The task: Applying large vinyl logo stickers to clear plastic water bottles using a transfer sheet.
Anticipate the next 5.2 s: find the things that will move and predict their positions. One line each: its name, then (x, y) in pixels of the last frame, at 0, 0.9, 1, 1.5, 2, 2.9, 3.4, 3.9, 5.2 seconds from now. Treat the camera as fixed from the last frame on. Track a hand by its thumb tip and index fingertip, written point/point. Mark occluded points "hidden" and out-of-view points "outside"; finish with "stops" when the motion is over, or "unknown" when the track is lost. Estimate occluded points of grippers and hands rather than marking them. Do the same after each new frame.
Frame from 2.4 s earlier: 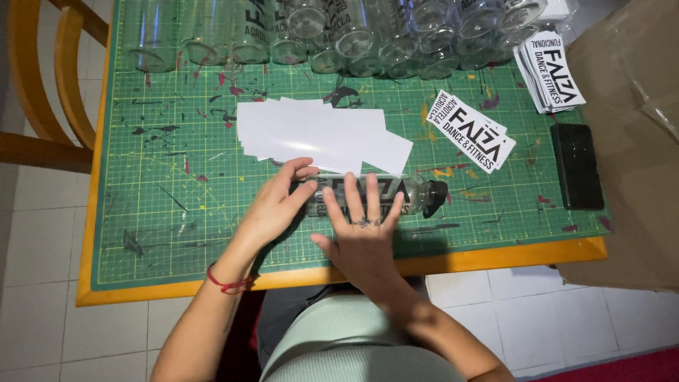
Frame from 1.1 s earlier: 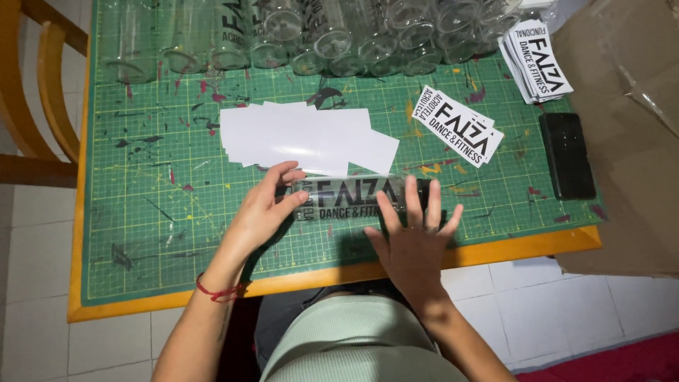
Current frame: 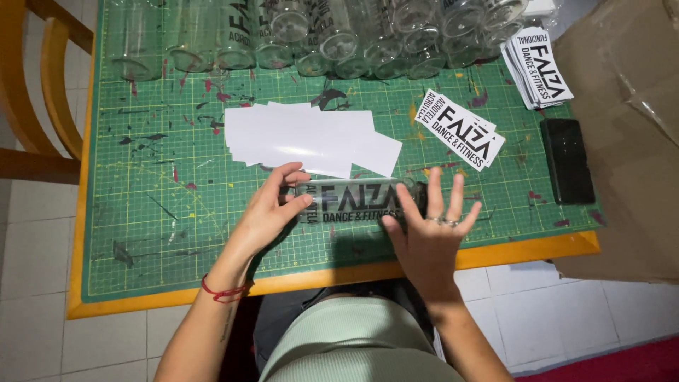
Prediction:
left hand: (311, 202)/(300, 168) (309, 198)/(318, 169) (308, 201)/(337, 191) (308, 201)/(326, 186) (310, 197)/(324, 182) (339, 219)/(340, 181) (351, 196)/(353, 184) stops
right hand: (382, 220)/(395, 186) (369, 221)/(392, 180) (369, 222)/(392, 180) (364, 221)/(393, 182) (363, 216)/(372, 178) (401, 201)/(397, 174) (400, 204)/(399, 178) (363, 197)/(364, 179) (356, 204)/(367, 176)

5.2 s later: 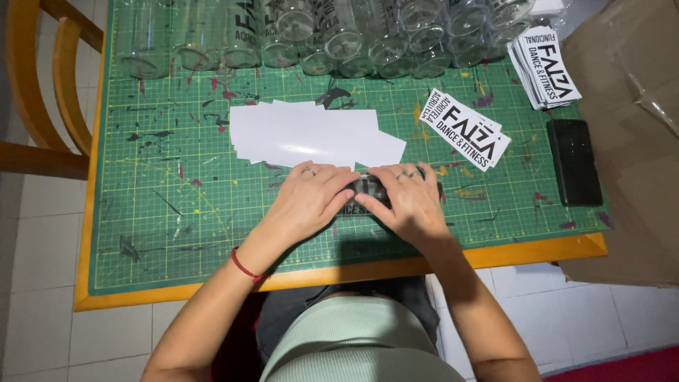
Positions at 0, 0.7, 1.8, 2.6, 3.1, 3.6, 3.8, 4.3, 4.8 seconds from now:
left hand: (351, 194)/(356, 178) (326, 202)/(335, 179) (328, 209)/(340, 180) (356, 194)/(364, 168) (357, 222)/(357, 178) (351, 216)/(351, 178) (343, 228)/(342, 182) (339, 234)/(341, 183) (361, 217)/(357, 170)
right hand: (360, 201)/(370, 173) (390, 203)/(392, 176) (399, 206)/(394, 178) (385, 196)/(376, 176) (378, 223)/(379, 178) (391, 221)/(390, 177) (394, 227)/(392, 180) (390, 233)/(392, 172) (402, 219)/(408, 167)

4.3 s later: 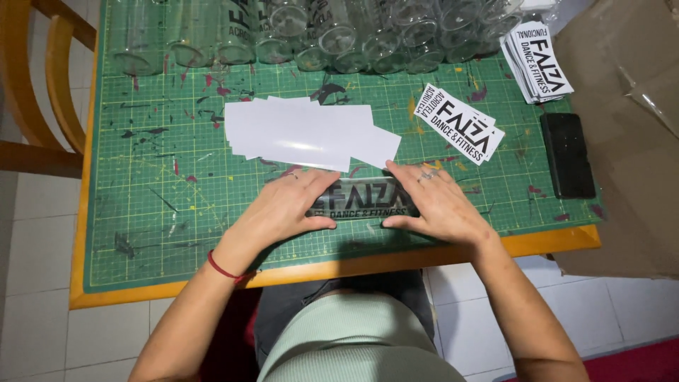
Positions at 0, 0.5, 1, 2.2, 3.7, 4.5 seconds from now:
clear bottle with black logo: (365, 197) (372, 186) (382, 188) (362, 201) (372, 158) (366, 176)
left hand: (335, 228)/(336, 177) (356, 211)/(352, 164) (362, 208)/(376, 186) (326, 227)/(329, 183) (376, 236)/(337, 172) (326, 252)/(314, 190)
right hand: (385, 227)/(387, 166) (397, 213)/(403, 161) (395, 213)/(399, 167) (384, 222)/(376, 180) (383, 159)/(401, 106) (305, 245)/(299, 206)

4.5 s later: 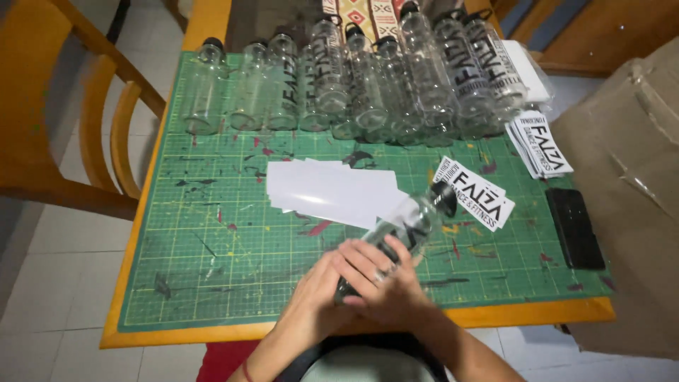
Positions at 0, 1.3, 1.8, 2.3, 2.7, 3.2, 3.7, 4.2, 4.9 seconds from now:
clear bottle with black logo: (398, 236) (155, 182) (169, 65) (247, 64) (249, 77) (249, 85) stops
plain clear bottle with black cap: (249, 87) (242, 82) (267, 42) (399, 164) (425, 192) (434, 207) (432, 208) (364, 203) (417, 309)
left hand: (358, 305)/(350, 245) (163, 243)/(146, 208) (197, 104)/(158, 91) (263, 74)/(234, 85) (271, 77)/(230, 77) (239, 129)/(219, 82) (231, 131)/(216, 75) (374, 215)/(358, 178) (412, 332)/(418, 303)
right hand: (343, 297)/(338, 259) (256, 133)/(217, 116) (284, 94)/(287, 45) (411, 232)/(468, 192) (437, 267)/(506, 233) (445, 275)/(516, 243) (443, 277)/(511, 244) (370, 307)/(399, 256) (417, 330)/(419, 288)

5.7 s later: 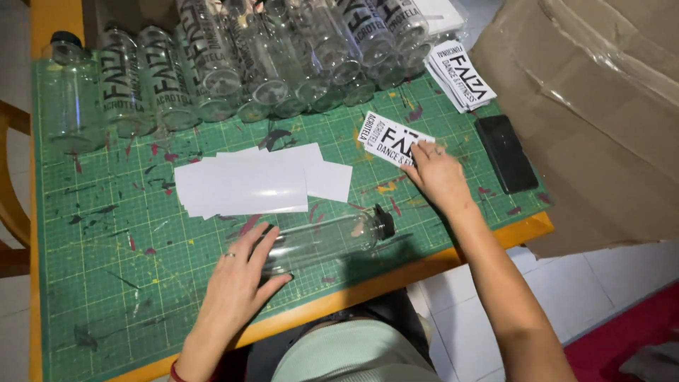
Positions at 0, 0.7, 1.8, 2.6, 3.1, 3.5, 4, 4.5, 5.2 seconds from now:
plain clear bottle with black cap: (324, 240) (323, 237) (322, 248) (320, 245) (317, 239) (317, 244) (312, 253) stops
FAIZA logo sticker sheet: (398, 143) (396, 167) (336, 245) (281, 194) (300, 201) (298, 198) (339, 183) (369, 178) (365, 181)
left hand: (288, 275)/(275, 228) (288, 270)/(269, 228) (302, 258)/(296, 228) (243, 217)/(247, 207) (262, 221)/(266, 204) (264, 218)/(270, 207) (314, 207)/(311, 185) (349, 232)/(354, 192) (351, 231)/(355, 191)
right hand: (402, 166)/(414, 147) (412, 179)/(421, 155) (372, 227)/(367, 221) (321, 263)/(311, 246) (324, 258)/(319, 241) (336, 260)/(329, 252) (318, 223)/(311, 208) (349, 210)/(356, 201) (359, 204)/(360, 199)

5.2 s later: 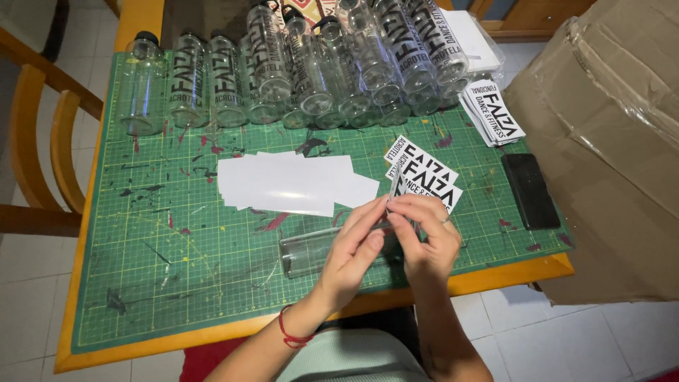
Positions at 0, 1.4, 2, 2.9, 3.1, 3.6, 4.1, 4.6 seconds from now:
left hand: (378, 236)/(386, 201) (385, 241)/(393, 202) (389, 247)/(392, 206) (386, 248)/(392, 206) stops

